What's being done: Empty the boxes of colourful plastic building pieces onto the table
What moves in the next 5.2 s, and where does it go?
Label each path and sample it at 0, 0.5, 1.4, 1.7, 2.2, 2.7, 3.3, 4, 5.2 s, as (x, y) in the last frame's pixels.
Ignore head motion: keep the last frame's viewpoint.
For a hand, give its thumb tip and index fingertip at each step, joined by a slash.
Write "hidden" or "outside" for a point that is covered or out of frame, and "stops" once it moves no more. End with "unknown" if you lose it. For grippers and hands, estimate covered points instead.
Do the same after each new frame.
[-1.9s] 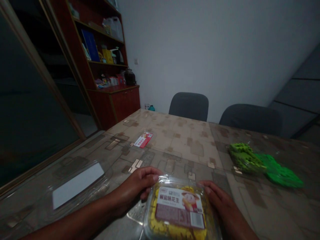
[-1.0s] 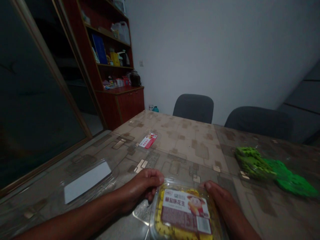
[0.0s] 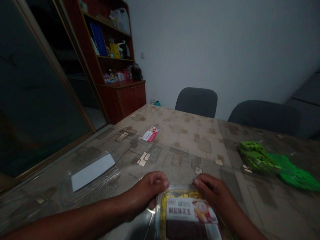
lidded clear box of yellow pieces: (187, 217) (188, 220) (184, 217) (184, 215) (183, 213) (181, 214) (185, 213) (210, 215) outside
left hand: (173, 181)/(167, 188) outside/(189, 194) outside/(186, 215) outside/(183, 216) (167, 207)/(168, 176) (170, 226)/(179, 184) outside/(189, 189) (196, 224)/(211, 188) outside
right hand: (194, 180)/(201, 194) (204, 188)/(198, 184) (206, 227)/(189, 205) (205, 226)/(190, 207) (180, 232)/(177, 188) (192, 221)/(183, 190) (206, 215)/(187, 190) outside/(212, 190) unknown

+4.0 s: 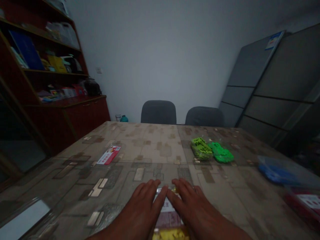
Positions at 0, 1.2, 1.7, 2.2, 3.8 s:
lidded clear box of yellow pieces: (169, 217) (254, 186) (239, 186) (217, 186) (217, 186)
clear lid with dark red and white label: (22, 221) (22, 221) (22, 221) (32, 225) (85, 220)
left hand: (157, 234)/(168, 189) (254, 210)/(248, 182) (106, 212)/(116, 178) (32, 238)/(51, 196) (76, 193)/(124, 198)

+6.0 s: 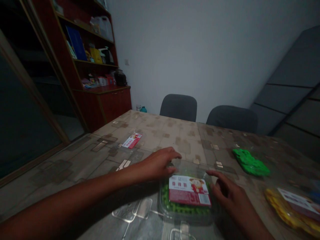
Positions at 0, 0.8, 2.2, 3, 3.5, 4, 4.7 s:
clear box of lime green pieces: (186, 199) (187, 200) (183, 205) (178, 207) (180, 213) (182, 213) (185, 215)
clear lid with dark red and white label: (188, 189) (187, 190) (180, 190) (174, 178) (179, 194) (171, 182) (186, 197)
left hand: (178, 170)/(185, 159) (169, 169)/(169, 171) outside/(186, 185) (170, 207)/(174, 173) (165, 230)/(177, 186) (165, 198)/(172, 177) outside/(179, 187)
right hand: (210, 183)/(206, 174) (210, 180)/(204, 174) (207, 185)/(199, 178) (202, 194)/(196, 180) (211, 195)/(200, 183) unknown

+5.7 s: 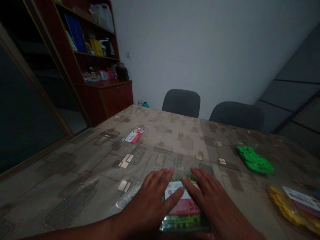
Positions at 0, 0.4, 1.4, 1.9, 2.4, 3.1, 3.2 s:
clear box of lime green pieces: (183, 209) (180, 207) (181, 207) (180, 206) (182, 208) (190, 215) (188, 215)
clear lid with dark red and white label: (182, 199) (179, 197) (182, 201) (181, 201) (184, 202) (189, 205) (188, 205)
left hand: (174, 235)/(184, 190) (172, 239)/(179, 191) (161, 171)/(157, 175) (163, 173)/(156, 178) (165, 178)/(173, 170) outside/(196, 198) outside/(195, 198)
right hand: (191, 231)/(185, 182) (185, 233)/(181, 182) (184, 174)/(185, 184) (182, 169)/(192, 181) (199, 174)/(201, 187) (208, 184)/(199, 182) (205, 210)/(198, 188)

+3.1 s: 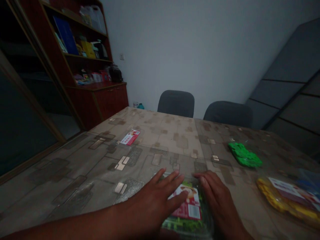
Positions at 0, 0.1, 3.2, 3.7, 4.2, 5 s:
clear box of lime green pieces: (185, 210) (183, 210) hidden outside stops
clear lid with dark red and white label: (184, 201) (183, 201) hidden outside stops
clear box of bright green pieces: (245, 155) (245, 155) (245, 155) (242, 148) (238, 146) (191, 172)
left hand: outside/(190, 193) outside/(190, 193) outside unknown
right hand: (201, 180)/(193, 179) (198, 203)/(192, 184) unknown

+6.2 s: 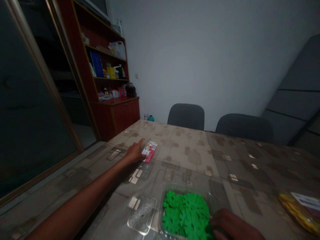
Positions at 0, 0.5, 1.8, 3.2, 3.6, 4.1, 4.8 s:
clear box of bright green pieces: hidden (188, 215) (189, 215) (195, 231) (196, 234) (199, 237) (195, 236)
clear lid with pinkish red and white label: (149, 151) (172, 168) (190, 209) (195, 228) (196, 229) (198, 232) (194, 229)
left hand: (146, 156)/(144, 139) (163, 164)/(167, 160) (171, 186)/(169, 187) (173, 198)/(169, 201) (173, 210)/(180, 191) outside/(196, 216) outside/(186, 211)

